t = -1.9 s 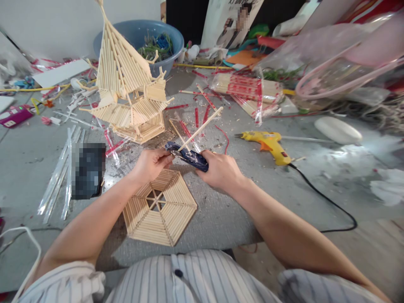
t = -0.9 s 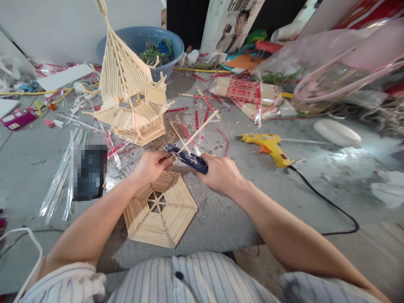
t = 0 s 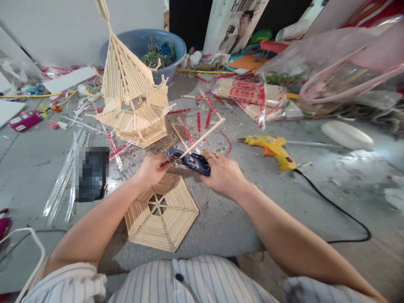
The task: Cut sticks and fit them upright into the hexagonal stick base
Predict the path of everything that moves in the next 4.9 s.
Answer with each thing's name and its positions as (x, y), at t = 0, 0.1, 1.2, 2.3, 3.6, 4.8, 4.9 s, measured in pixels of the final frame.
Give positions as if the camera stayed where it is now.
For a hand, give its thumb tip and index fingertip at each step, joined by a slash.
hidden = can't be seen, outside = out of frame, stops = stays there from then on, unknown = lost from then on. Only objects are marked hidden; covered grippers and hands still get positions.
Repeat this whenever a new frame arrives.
blue cutting pliers: (191, 162) (192, 162) (193, 157) (190, 169) (202, 152) (192, 164) (192, 164)
long wooden stick: (202, 137) (202, 137) (188, 140) stops
short wooden stick: hidden hidden (166, 158) (155, 159) (155, 161) stops
right hand: (200, 172)/(198, 156) (200, 172)/(199, 158) (200, 167)/(201, 153) (196, 175)/(191, 156) (204, 163)/(204, 146) (197, 172)/(195, 151) (197, 172)/(195, 151)

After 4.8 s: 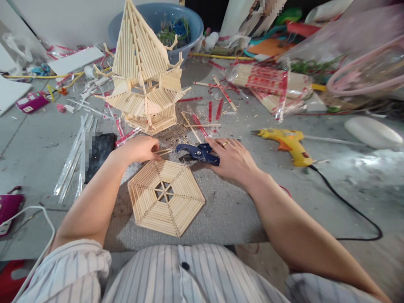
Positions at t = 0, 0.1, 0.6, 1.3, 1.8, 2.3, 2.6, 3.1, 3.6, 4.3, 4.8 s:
blue cutting pliers: (200, 153) (200, 153) (200, 155) (200, 155) (201, 154) (211, 141) (219, 133) (219, 133) (212, 137) (207, 139) (205, 140)
left hand: (159, 158)/(156, 153) (158, 156)/(156, 154) (157, 155)/(156, 153) (155, 152)/(156, 153) (155, 153)/(156, 154) (158, 155)/(157, 154) (157, 151)/(159, 153) (149, 146)/(157, 146) (161, 153)/(158, 151) (162, 152)/(161, 150) (157, 151)/(159, 150)
right hand: (205, 162)/(204, 140) (204, 162)/(204, 140) (207, 161)/(203, 142) (209, 161)/(204, 142) (208, 162)/(204, 141) (215, 153)/(214, 132) (220, 147)/(221, 126) (219, 148)/(221, 127) (215, 150)/(215, 129) (210, 151)/(210, 131) (209, 152)/(210, 132)

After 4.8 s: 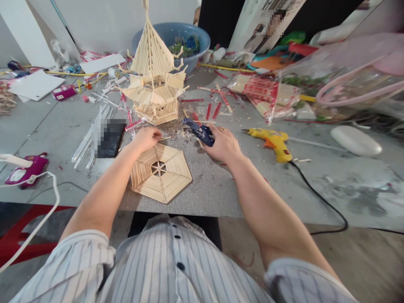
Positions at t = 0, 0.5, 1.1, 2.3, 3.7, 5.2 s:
blue cutting pliers: (200, 132) (204, 133) (209, 128) (210, 134) stops
long wooden stick: (195, 129) (195, 129) (195, 129) (195, 129) (191, 129) (188, 136)
short wooden stick: (163, 138) (162, 138) (162, 138) (162, 138) hidden (154, 134)
short wooden stick: (163, 140) (163, 140) (163, 140) (163, 140) hidden (158, 134)
right hand: (202, 142)/(205, 126) (206, 143)/(209, 128) (207, 139)/(221, 126) (206, 142)/(223, 131) (201, 145)/(202, 148) (200, 154)/(200, 158)

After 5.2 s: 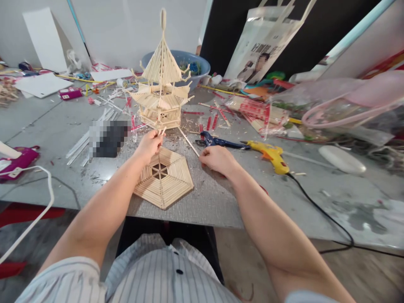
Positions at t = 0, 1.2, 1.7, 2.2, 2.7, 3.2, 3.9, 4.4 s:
long wooden stick: (189, 143) (178, 146) (173, 127) (174, 130) (174, 127) (175, 123) (180, 120) (188, 113)
short wooden stick: (158, 135) (156, 138) (170, 143) (173, 148) (174, 149) (174, 149) (173, 143) (155, 129)
short wooden stick: (162, 135) (159, 140) (175, 146) (179, 150) (180, 151) (180, 151) hidden hidden
left hand: (162, 137)/(166, 136) (160, 133)/(162, 134) (176, 141)/(176, 139) (180, 142)/(180, 141) (182, 145)/(182, 143) (183, 146)/(182, 144) (179, 140)/(184, 137) (157, 137)/(161, 133)
right hand: (202, 160)/(201, 165) (203, 165)/(200, 166) (184, 158)/(184, 157) (182, 164)/(183, 162) (183, 164)/(189, 164) (181, 165)/(184, 167) (182, 159)/(186, 166) (186, 155)/(190, 160)

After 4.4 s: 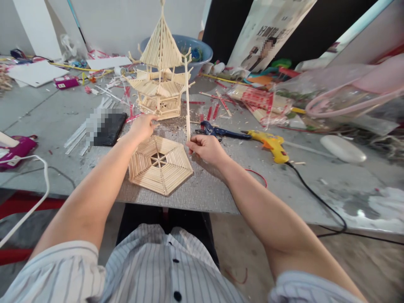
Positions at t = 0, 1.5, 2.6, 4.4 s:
long wooden stick: (187, 101) (239, 16) (228, 68) (249, 49)
short wooden stick: (153, 118) hidden (150, 129) (150, 129)
left hand: (155, 127)/(159, 122) outside unknown
right hand: (184, 144)/(188, 149) (117, 242)/(121, 245) outside/(277, 15) outside/(261, 7)

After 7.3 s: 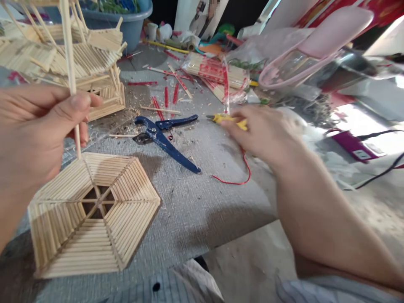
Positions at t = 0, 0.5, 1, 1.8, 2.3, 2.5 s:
blue cutting pliers: (159, 136) (159, 136) (159, 136) (159, 136) (168, 79) (174, 96)
yellow hot glue gun: (235, 124) (222, 123) (214, 123) (248, 151) stops
long wooden stick: hidden hidden (85, 59) (89, 54) (36, 31) (123, 98)

